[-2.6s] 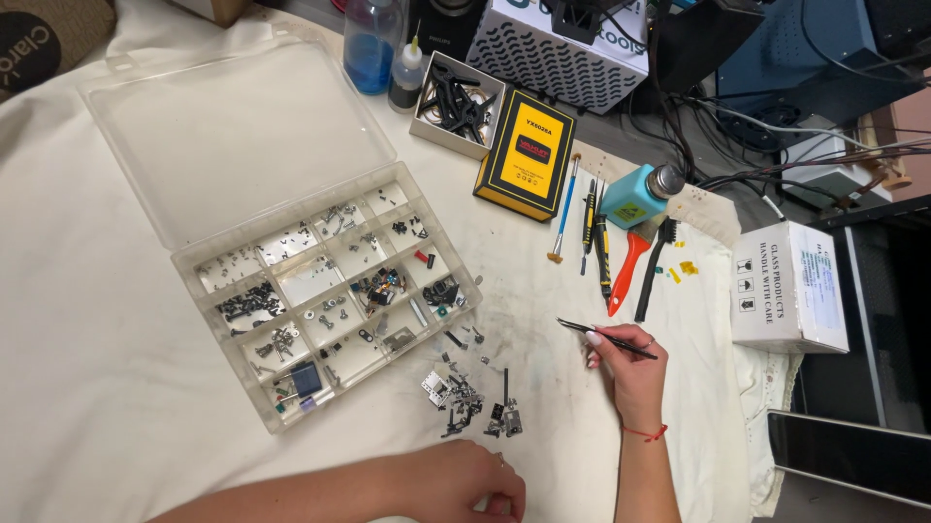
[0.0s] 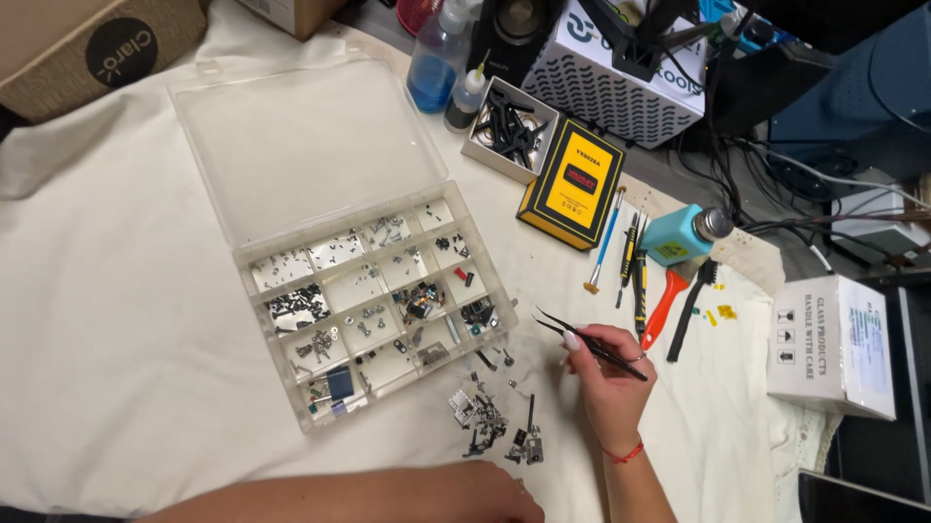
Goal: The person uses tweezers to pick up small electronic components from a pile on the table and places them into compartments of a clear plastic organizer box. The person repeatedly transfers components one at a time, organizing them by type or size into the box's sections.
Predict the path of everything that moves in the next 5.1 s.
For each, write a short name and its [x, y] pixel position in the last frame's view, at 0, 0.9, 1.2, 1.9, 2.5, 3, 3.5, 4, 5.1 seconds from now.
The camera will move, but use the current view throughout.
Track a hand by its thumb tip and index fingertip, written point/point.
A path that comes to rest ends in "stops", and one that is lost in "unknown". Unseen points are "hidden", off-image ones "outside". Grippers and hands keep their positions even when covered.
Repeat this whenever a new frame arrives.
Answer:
black curved tweezers: [594, 346] [587, 421] [582, 421] [539, 466] [519, 482] [543, 427] [520, 361] [492, 338] [494, 343]
small silver metal shield plate: [461, 405] [461, 405] [461, 405] [461, 405] [463, 410] [472, 402] [432, 348] [420, 347] [425, 342]
left hand: outside outside outside [422, 503]/[410, 459] [421, 506]/[417, 438] [418, 508]/[416, 442] [412, 515]/[410, 449] stops
right hand: [572, 337]/[580, 332] [560, 413]/[571, 408] [555, 412]/[564, 410] [507, 457]/[510, 448] [494, 464]/[496, 464] [527, 427]/[529, 426] [506, 369]/[506, 361] [469, 348]/[468, 340] [471, 348]/[474, 345]

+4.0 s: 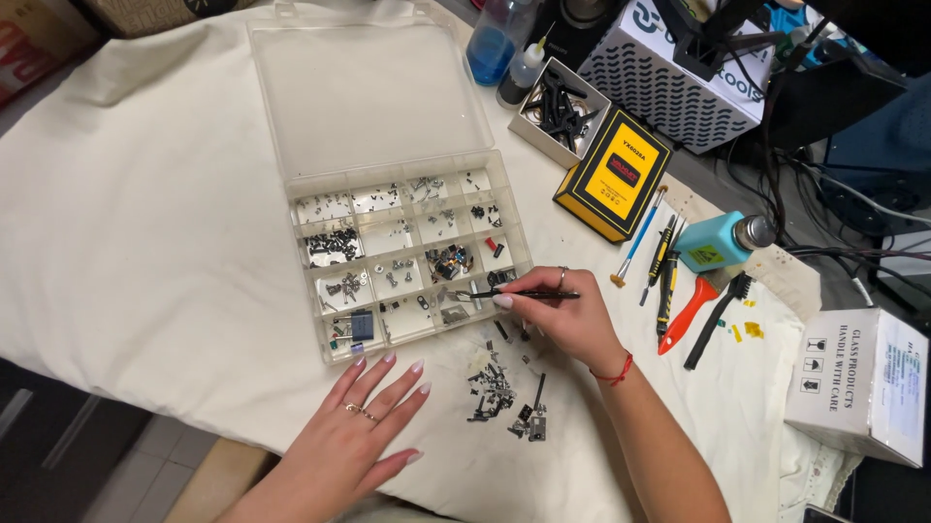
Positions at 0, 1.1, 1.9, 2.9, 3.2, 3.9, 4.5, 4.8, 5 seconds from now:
black curved tweezers: [524, 293] [526, 297] [614, 405] [601, 413] [596, 414] [601, 417] [596, 419] [589, 423] [587, 425]
right hand: [501, 299]/[500, 293] [503, 298]/[506, 297] [598, 394]/[599, 388] [583, 412]/[582, 407] [581, 414]/[581, 412] [586, 414]/[586, 414] [581, 416]/[583, 417] [574, 421]/[574, 422] [572, 422]/[573, 422]

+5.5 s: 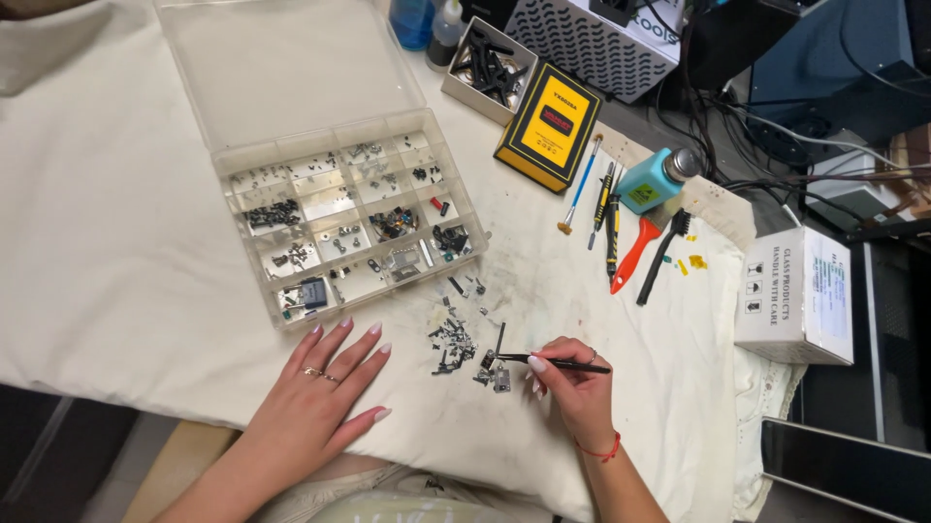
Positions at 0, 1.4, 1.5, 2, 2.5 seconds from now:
black curved tweezers: [553, 362] [375, 230] [379, 229] [499, 280] [563, 352]
tiny metal component: [495, 354] [340, 242] [339, 242] hidden hidden
right hand: [535, 362]/[537, 361] [346, 235]/[353, 236] [351, 233]/[359, 235] [483, 283]/[479, 275] [550, 360]/[547, 346]

